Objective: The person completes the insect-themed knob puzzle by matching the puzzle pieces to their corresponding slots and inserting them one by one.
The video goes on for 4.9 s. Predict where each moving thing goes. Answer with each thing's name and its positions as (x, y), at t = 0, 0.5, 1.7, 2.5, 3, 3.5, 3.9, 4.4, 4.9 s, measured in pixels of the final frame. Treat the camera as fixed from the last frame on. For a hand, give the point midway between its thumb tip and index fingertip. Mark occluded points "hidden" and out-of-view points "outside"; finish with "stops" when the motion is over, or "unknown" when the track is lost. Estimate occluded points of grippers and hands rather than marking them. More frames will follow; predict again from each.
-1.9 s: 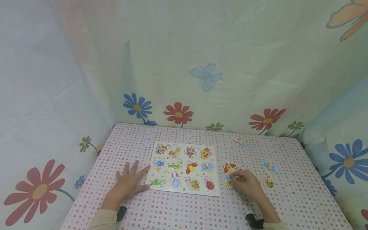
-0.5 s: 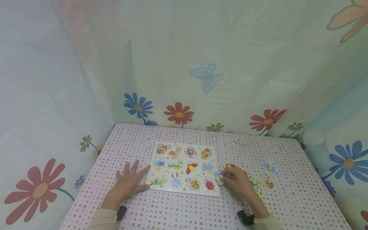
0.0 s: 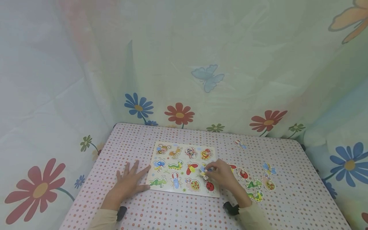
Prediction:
blue fly puzzle piece: (204, 173) (186, 170) (159, 165) stops
right hand: (213, 172) (195, 168) (167, 164) (166, 165) (166, 164) (175, 163) (188, 161) (209, 161) (234, 169)

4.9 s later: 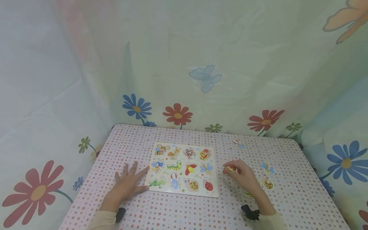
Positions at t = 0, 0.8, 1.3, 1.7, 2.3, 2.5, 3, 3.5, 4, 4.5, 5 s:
green caterpillar puzzle piece: (248, 195) (248, 195) (252, 196) (252, 196) (249, 193) (242, 190) (226, 179) (207, 170) (185, 165) (175, 166) (174, 166)
right hand: (232, 168) (260, 190) (259, 194) (259, 195) (256, 192) (250, 188) (233, 178) (215, 169) (196, 164) (183, 164) (181, 166)

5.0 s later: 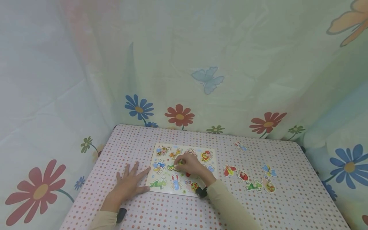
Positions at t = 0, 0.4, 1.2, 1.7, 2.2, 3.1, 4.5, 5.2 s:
red and yellow moth puzzle piece: (230, 171) (230, 171) (230, 171) (230, 171) (230, 171) (230, 171) (230, 170) (220, 168)
right hand: (182, 167) (182, 168) (188, 164) (200, 164) (216, 166) (237, 168) (237, 169) (227, 168)

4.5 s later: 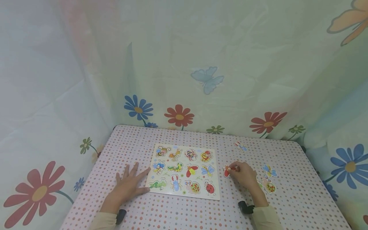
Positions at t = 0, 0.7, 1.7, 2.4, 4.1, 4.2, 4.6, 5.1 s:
red and yellow moth puzzle piece: (230, 171) (221, 169) (194, 168) (192, 170) stops
right hand: (237, 170) (227, 168) (201, 167) (198, 169) (209, 165) (211, 165) (221, 164) (240, 162)

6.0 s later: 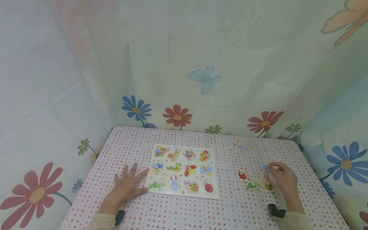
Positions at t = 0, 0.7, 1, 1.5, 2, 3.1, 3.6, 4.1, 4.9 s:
blue dragonfly puzzle piece: (267, 170) (267, 170) (267, 170) (266, 169) (254, 165) (224, 166) (212, 168) (206, 170) (206, 170)
right hand: (279, 166) (278, 170) (278, 170) (278, 169) (265, 165) (234, 166) (223, 168) (217, 170) (216, 170)

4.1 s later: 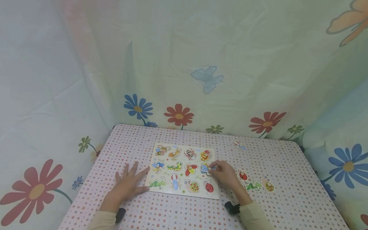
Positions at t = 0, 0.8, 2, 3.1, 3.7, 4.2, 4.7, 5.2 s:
green grasshopper puzzle piece: (253, 187) (253, 187) (253, 187) (253, 187) (253, 186) (253, 186) (247, 185) (235, 184)
right hand: (218, 170) (216, 170) (225, 167) (258, 178) (262, 184) (263, 185) (257, 183) (243, 182)

